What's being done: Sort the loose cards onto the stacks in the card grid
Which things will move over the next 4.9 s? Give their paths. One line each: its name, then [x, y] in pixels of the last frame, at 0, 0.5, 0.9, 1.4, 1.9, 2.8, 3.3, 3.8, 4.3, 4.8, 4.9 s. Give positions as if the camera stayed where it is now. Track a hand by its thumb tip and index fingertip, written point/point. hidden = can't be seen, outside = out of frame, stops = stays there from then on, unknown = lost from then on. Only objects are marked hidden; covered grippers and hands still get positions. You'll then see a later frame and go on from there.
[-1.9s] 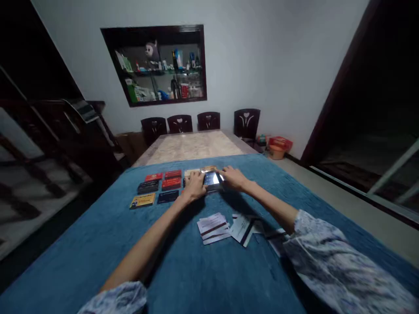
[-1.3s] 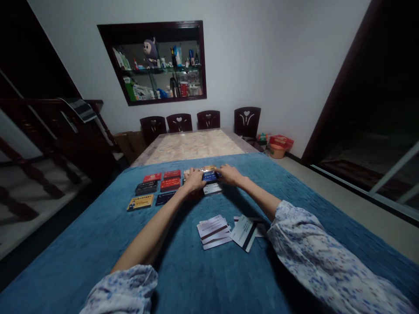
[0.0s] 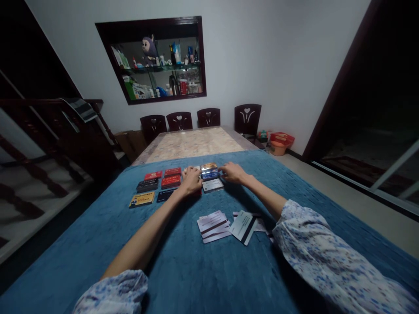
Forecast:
pale gray-green card: [243, 227] [243, 227] [243, 227] [244, 227] [245, 222] [243, 213] [242, 210] [235, 204] [222, 194] [211, 184] [210, 184]
left hand: [201, 180]/[203, 175] [206, 198]/[210, 192] [228, 220]/[232, 213] [250, 248]/[243, 231] [243, 232]/[243, 231] [231, 220]/[238, 205] [235, 222]/[235, 204] [228, 214]/[229, 199] [215, 203]/[216, 193] [205, 190]/[206, 186] [204, 190]/[205, 185]
right hand: [223, 176]/[217, 172] [228, 187]/[223, 186] [241, 208]/[236, 207] [256, 226]/[242, 221] [256, 219]/[246, 217] [254, 214]/[244, 202] [252, 216]/[243, 197] [246, 211]/[237, 194] [233, 199]/[228, 189] [221, 188]/[216, 181] [220, 187]/[215, 180]

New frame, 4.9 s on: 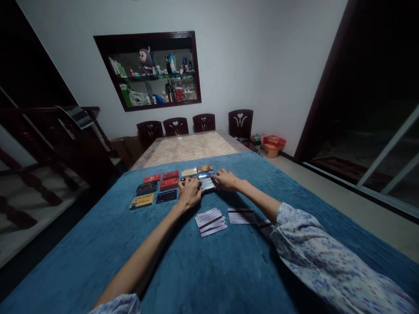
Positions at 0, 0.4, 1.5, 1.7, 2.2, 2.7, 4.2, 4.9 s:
white card with magnetic stripe: [209, 219] [209, 219] [209, 219] [209, 219] [209, 219] [209, 221] [204, 208] [205, 205]
left hand: [201, 190]/[202, 186] [202, 191]/[202, 187] [201, 196]/[203, 194] [200, 203]/[204, 199] [202, 225]/[206, 218] [204, 234]/[208, 222] [194, 212]/[201, 205] [196, 215]/[201, 201]
right hand: [216, 187]/[211, 181] [215, 188]/[212, 183] [220, 189]/[216, 187] [220, 193]/[216, 191] [218, 211]/[213, 207] [220, 226]/[216, 219] [215, 204]/[208, 199] [217, 206]/[208, 196]

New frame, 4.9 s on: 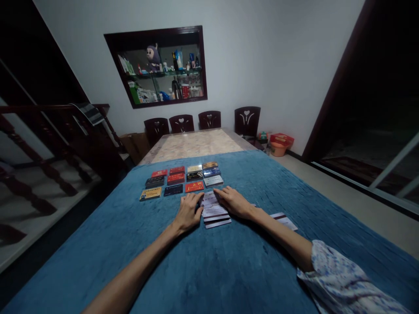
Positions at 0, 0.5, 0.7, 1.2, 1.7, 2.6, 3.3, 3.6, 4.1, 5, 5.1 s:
white card with magnetic stripe: [209, 199] [209, 199] [210, 199] [213, 187] [211, 180] stops
left hand: [201, 208]/[205, 195] [203, 208]/[204, 194] [204, 209]/[205, 194] [205, 195]/[207, 184] [205, 187]/[206, 182] [207, 187]/[208, 182] [204, 187]/[207, 186] [203, 197]/[207, 194] [206, 217]/[210, 211] [208, 215]/[210, 214] [206, 212]/[209, 213]
right hand: [221, 201]/[212, 191] [220, 203]/[213, 192] [221, 203]/[213, 192] [224, 191]/[218, 185] [221, 182]/[218, 180] [220, 183]/[218, 181] [222, 181]/[219, 178] [222, 183]/[219, 184] [222, 215]/[217, 207] [224, 214]/[221, 212] [223, 210]/[220, 211]

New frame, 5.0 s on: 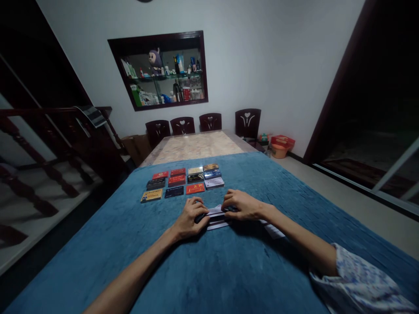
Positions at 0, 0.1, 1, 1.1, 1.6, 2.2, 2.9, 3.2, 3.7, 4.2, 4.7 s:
white card with magnetic stripe: [216, 214] [216, 212] [210, 201] [211, 201] [213, 200] [213, 199] [213, 184] stops
left hand: [209, 217]/[211, 216] [207, 214]/[210, 215] [201, 204]/[208, 197] [202, 205]/[208, 196] [203, 207]/[208, 195] [206, 208]/[207, 194] [207, 191]/[208, 182] [207, 188]/[207, 183] [210, 187]/[209, 184] [209, 188]/[209, 185] [205, 201]/[208, 197]
right hand: [225, 216]/[222, 214] [224, 212]/[221, 213] [224, 202]/[216, 194] [224, 202]/[215, 193] [224, 204]/[216, 192] [223, 206]/[217, 195] [224, 189]/[218, 181] [222, 186]/[217, 178] [223, 185]/[218, 180] [224, 185]/[219, 180] [230, 191]/[227, 193]

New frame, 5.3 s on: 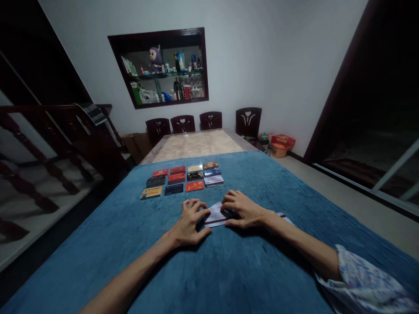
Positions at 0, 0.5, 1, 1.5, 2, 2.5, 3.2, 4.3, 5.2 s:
white card with magnetic stripe: [215, 218] [216, 217] [213, 209] [211, 202] [210, 201] [209, 201] [212, 186] [212, 179] [214, 179]
left hand: [209, 231]/[213, 215] [210, 225]/[212, 225] [203, 209]/[208, 209] [202, 207]/[208, 199] [202, 210]/[205, 196] [203, 210]/[204, 195] [206, 194]/[208, 185] [208, 184]/[208, 181] [216, 192]/[220, 187]
right hand: [223, 225]/[222, 215] [225, 222]/[222, 219] [220, 204]/[218, 207] [222, 204]/[213, 194] [221, 206]/[213, 194] [219, 206]/[214, 195] [223, 191]/[218, 183] [221, 182]/[218, 179] [232, 185]/[228, 184]

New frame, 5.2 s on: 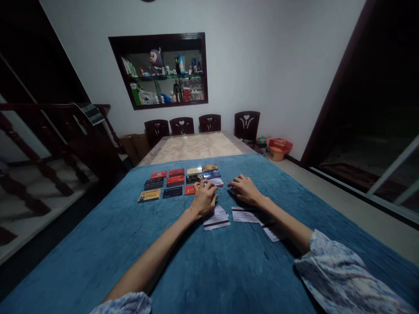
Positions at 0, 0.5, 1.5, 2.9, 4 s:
white card with magnetic stripe: [245, 215] [245, 215] [241, 201] [232, 198] [233, 197]
left hand: [216, 195]/[220, 191] [239, 219]/[239, 212] [229, 200]/[233, 203] [227, 202]/[233, 194] [223, 200]/[227, 192]
right hand: [232, 189]/[228, 188] [243, 207]/[241, 204] [249, 205]/[249, 206] [235, 196]/[233, 194] [245, 204]/[236, 190]

